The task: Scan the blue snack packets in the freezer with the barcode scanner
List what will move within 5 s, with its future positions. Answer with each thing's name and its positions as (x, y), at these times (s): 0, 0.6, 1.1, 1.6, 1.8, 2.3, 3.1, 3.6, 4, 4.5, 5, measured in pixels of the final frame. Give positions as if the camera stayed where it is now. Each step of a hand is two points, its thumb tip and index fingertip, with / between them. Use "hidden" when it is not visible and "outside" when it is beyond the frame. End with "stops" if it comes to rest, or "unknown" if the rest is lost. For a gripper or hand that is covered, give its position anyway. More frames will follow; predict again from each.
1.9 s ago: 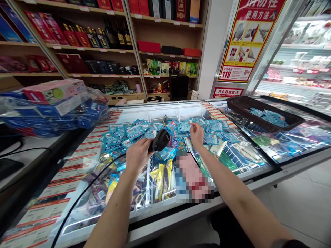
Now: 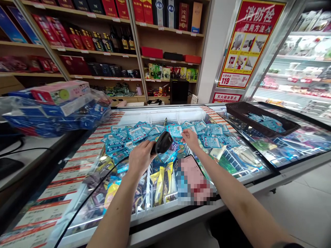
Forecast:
black barcode scanner: (163, 143) (168, 143) (168, 142) (168, 142) (167, 143) (168, 143) (167, 143) (167, 143) (164, 142) (156, 140) (154, 139)
blue snack packet: (174, 131) (176, 132) (176, 131) (176, 131) (184, 130) (193, 131) hidden hidden hidden hidden hidden
left hand: (156, 152)/(156, 144) (161, 152)/(161, 145) (161, 151)/(161, 144) (161, 151)/(161, 144) (161, 152)/(161, 144) (161, 152)/(161, 144) (160, 152)/(161, 144) (159, 152)/(159, 145) (156, 151)/(156, 144) (149, 150)/(149, 142) (148, 149)/(147, 141)
right hand: (181, 133)/(182, 132) (182, 134)/(184, 134) (182, 134)/(184, 135) (184, 133)/(184, 133) (192, 130)/(191, 128) (189, 133)/(191, 126) (190, 133)/(189, 133) (182, 139)/(183, 134) (184, 136)/(186, 132) (169, 131)/(167, 127) (167, 131)/(166, 131)

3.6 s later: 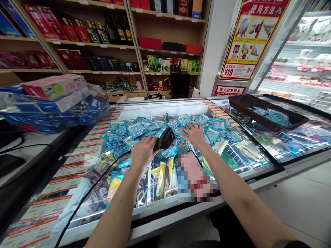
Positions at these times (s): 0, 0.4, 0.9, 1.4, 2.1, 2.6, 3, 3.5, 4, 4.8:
black barcode scanner: (165, 139) (162, 138) (154, 137) (153, 136) (155, 136) (154, 136) (157, 136) (163, 138) (163, 137) (146, 132)
blue snack packet: hidden hidden hidden (158, 124) (163, 124) (165, 123) (172, 123) (174, 125) (175, 125) (191, 123)
left hand: (158, 149)/(158, 141) (155, 148)/(155, 140) (147, 146)/(147, 138) (146, 145)/(145, 138) (149, 146)/(147, 138) (148, 145)/(146, 138) (150, 146)/(148, 138) (155, 146)/(156, 139) (156, 147)/(156, 140) (141, 141)/(139, 135)
right hand: (181, 135)/(183, 129) (184, 131)/(186, 127) (168, 127)/(167, 122) (166, 126)/(165, 126) (163, 127)/(170, 126) (166, 126)/(170, 125) (178, 124)/(179, 123) (180, 128)/(182, 128) (181, 128)/(182, 127) (197, 123)/(197, 119)

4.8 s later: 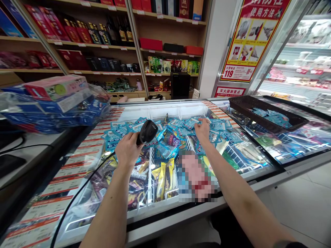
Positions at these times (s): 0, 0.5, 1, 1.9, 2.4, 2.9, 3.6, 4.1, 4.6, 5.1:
black barcode scanner: (147, 132) (142, 130) (143, 130) (161, 137) (168, 140) (170, 140) (156, 134) (147, 132) (141, 132) (131, 131)
blue snack packet: hidden (157, 128) (160, 130) (180, 124) (181, 126) (180, 126) (193, 122) (196, 124) stops
left hand: (143, 142)/(141, 135) (139, 140)/(136, 134) (139, 140)/(136, 134) (154, 146)/(154, 138) (160, 148)/(161, 141) (162, 147)/(163, 140) (151, 144)/(150, 136) (143, 141)/(140, 136) (139, 141)/(134, 136) (128, 141)/(124, 136)
right hand: (198, 124)/(198, 120) (163, 133)/(161, 125) (162, 134)/(166, 134) (185, 127)/(186, 121) (187, 129)/(187, 124) (186, 129)/(187, 124) (200, 123)/(201, 118) (205, 125)/(202, 122) (182, 125)/(180, 125) (154, 126)/(154, 125)

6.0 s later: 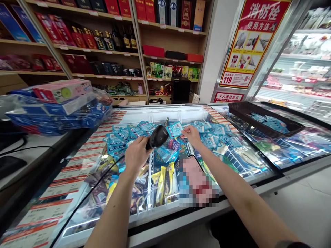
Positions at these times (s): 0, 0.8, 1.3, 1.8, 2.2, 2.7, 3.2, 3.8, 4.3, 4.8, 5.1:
black barcode scanner: (158, 137) (165, 141) (164, 141) (164, 140) (163, 141) (157, 139) (144, 135) (144, 135) (163, 140) (169, 142) (169, 141)
blue snack packet: (175, 130) (178, 130) (192, 131) (189, 134) (189, 134) (189, 134) hidden hidden hidden hidden hidden
blue snack packet: hidden hidden hidden hidden hidden hidden (157, 130) (158, 133) (180, 129) stops
left hand: (152, 146)/(151, 140) (158, 149)/(158, 143) (157, 149)/(157, 142) (157, 149)/(157, 142) (157, 150)/(156, 142) (151, 148)/(150, 141) (140, 145)/(137, 138) (141, 144)/(137, 139) (157, 149)/(156, 142) (161, 150)/(162, 143) (162, 149)/(161, 143)
right hand: (182, 131)/(185, 132) (184, 133)/(187, 134) (199, 130)/(199, 129) (201, 137)/(203, 135) (206, 159)/(204, 149) (196, 147)/(198, 142) (171, 135)/(171, 134) (160, 137)/(163, 134) (186, 131)/(186, 130) stops

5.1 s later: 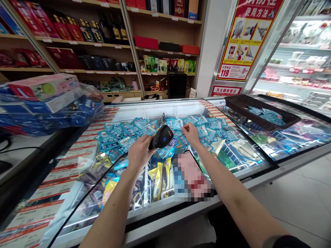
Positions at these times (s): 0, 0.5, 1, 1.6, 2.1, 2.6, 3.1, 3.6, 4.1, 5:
black barcode scanner: (162, 137) (160, 138) (157, 137) (158, 138) (158, 141) (143, 140) (135, 141) (136, 141) (137, 144) (163, 137)
blue snack packet: (176, 124) (178, 123) (192, 122) (183, 128) hidden hidden hidden hidden hidden hidden
blue snack packet: hidden hidden hidden hidden hidden hidden hidden (146, 127) (147, 129) (173, 131)
left hand: (155, 146)/(155, 140) (153, 146)/(153, 139) (151, 146)/(151, 138) (151, 146)/(151, 139) (151, 149)/(151, 141) (135, 149)/(136, 140) (128, 152)/(127, 144) (128, 152)/(128, 143) (129, 153)/(130, 145) (157, 148)/(155, 140)
right hand: (182, 127)/(183, 128) (185, 126)/(185, 125) (197, 122)/(198, 119) (207, 116)/(200, 117) (194, 119)/(188, 119) (176, 134)/(176, 135) (157, 130)/(160, 132) (149, 136)/(153, 129) (148, 135)/(154, 129) (176, 135)/(178, 134)

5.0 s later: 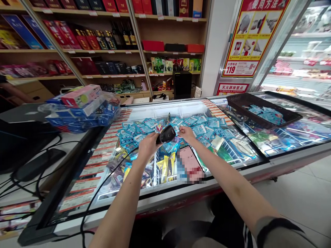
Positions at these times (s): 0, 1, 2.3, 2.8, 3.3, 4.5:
black barcode scanner: (167, 135) (169, 137) (163, 143) (155, 147) (154, 147) (167, 138)
blue snack packet: hidden hidden hidden (151, 125) (156, 130) (175, 131)
left hand: (162, 143)/(161, 137) (164, 144)/(163, 139) (157, 151)/(158, 144) (148, 154)/(150, 146) (146, 154)/(148, 147) (161, 146)/(161, 140)
right hand: (177, 133)/(179, 132) (179, 135)/(181, 133) (178, 129)/(176, 126) (159, 136)/(157, 133) (162, 138)/(162, 133) (179, 133)/(180, 134)

